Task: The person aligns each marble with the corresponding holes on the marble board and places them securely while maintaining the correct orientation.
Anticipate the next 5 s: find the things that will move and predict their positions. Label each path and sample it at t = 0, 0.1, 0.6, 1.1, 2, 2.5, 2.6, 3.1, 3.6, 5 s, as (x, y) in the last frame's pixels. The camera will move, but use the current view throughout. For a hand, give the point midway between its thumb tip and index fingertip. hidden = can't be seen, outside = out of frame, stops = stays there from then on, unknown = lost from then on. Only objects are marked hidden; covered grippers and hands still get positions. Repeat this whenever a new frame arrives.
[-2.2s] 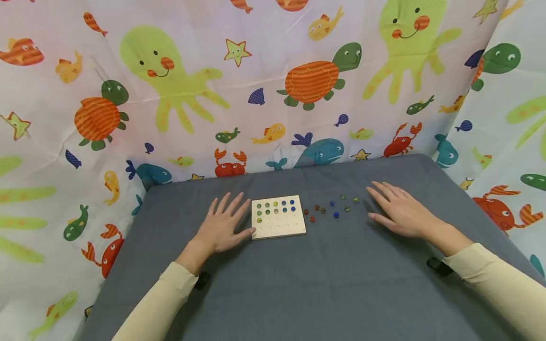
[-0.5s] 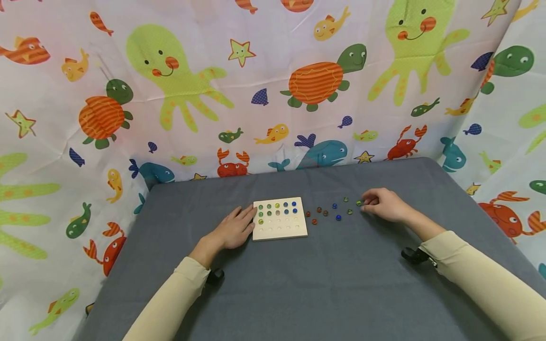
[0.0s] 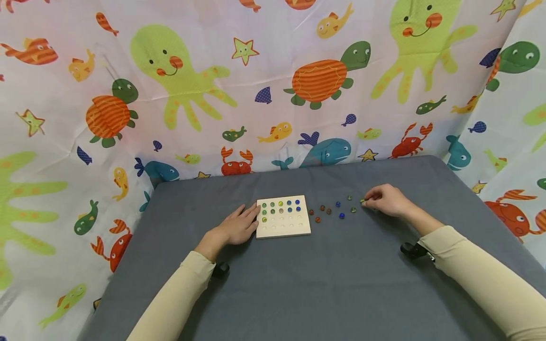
yellow-green glass marble: (363, 202) (362, 201) (362, 201) (362, 203) (352, 195) (339, 197) (336, 197) (320, 197) (304, 200) (274, 220)
right hand: (363, 203) (364, 202) (364, 202) (363, 203) (353, 194) (339, 196) (337, 196) (320, 196) (305, 199) (275, 219)

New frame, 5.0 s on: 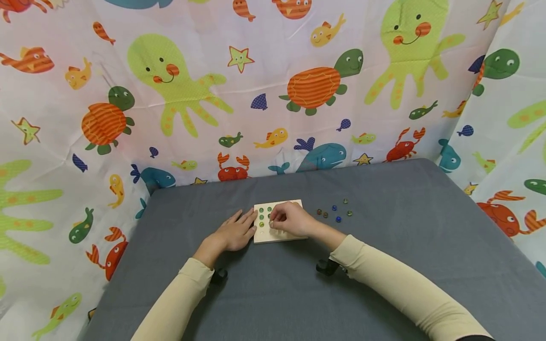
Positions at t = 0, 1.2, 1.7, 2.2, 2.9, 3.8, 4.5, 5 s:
yellow-green glass marble: (271, 224) (263, 231) stops
right hand: (272, 223) (264, 231) (263, 231) (263, 233) (282, 238) (330, 224) (349, 213) (352, 213)

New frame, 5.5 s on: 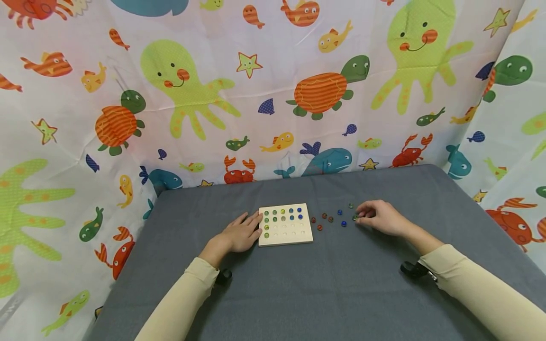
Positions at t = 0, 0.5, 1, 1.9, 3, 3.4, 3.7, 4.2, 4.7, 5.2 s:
green glass marble: (355, 218) (355, 218) (355, 217) (354, 217) (345, 213) (339, 213) (333, 213) (326, 214) (321, 214) (314, 218)
right hand: (357, 217) (356, 218) (355, 217) (354, 217) (345, 214) (339, 213) (334, 214) (327, 215) (321, 216) (315, 219)

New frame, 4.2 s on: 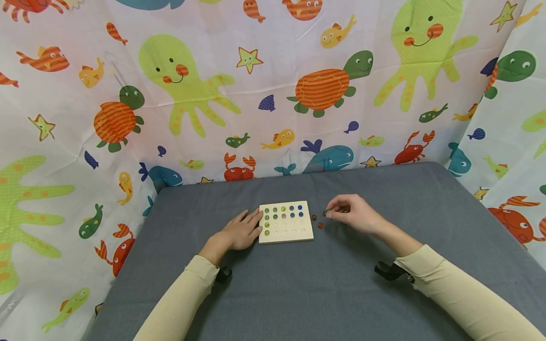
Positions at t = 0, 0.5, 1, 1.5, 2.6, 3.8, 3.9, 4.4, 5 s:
green glass marble: (327, 212) (322, 212) (315, 216) (308, 216) (297, 218) (286, 220) (285, 221) (279, 223) (275, 224)
right hand: (328, 213) (322, 214) (316, 217) (309, 218) (298, 219) (286, 221) (285, 221) (280, 224) (277, 224)

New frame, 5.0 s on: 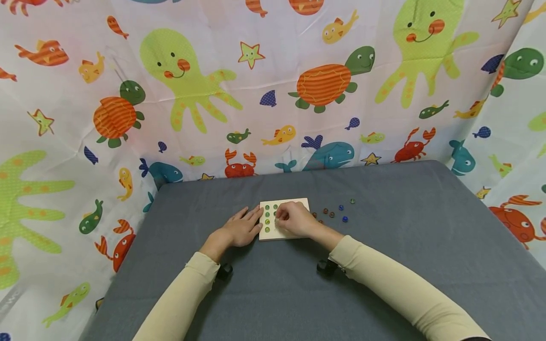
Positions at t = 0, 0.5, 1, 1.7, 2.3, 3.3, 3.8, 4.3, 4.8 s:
right hand: (278, 220) (280, 218) (279, 218) (284, 219) (297, 219) (322, 217) (337, 213) (348, 208) (352, 203)

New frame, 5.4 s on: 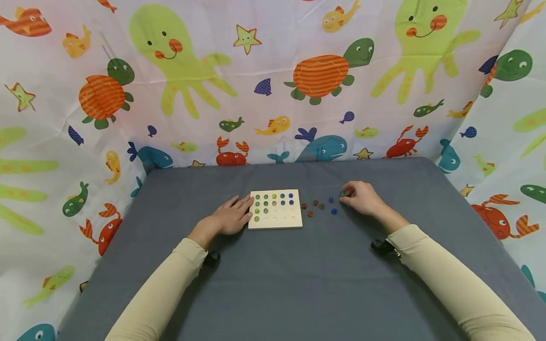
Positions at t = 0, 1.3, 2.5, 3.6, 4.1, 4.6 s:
green glass marble: (342, 194) (341, 194) (340, 193) (324, 195) (314, 198) (305, 199)
right hand: (342, 193) (342, 194) (342, 193) (324, 195) (316, 197) (306, 198)

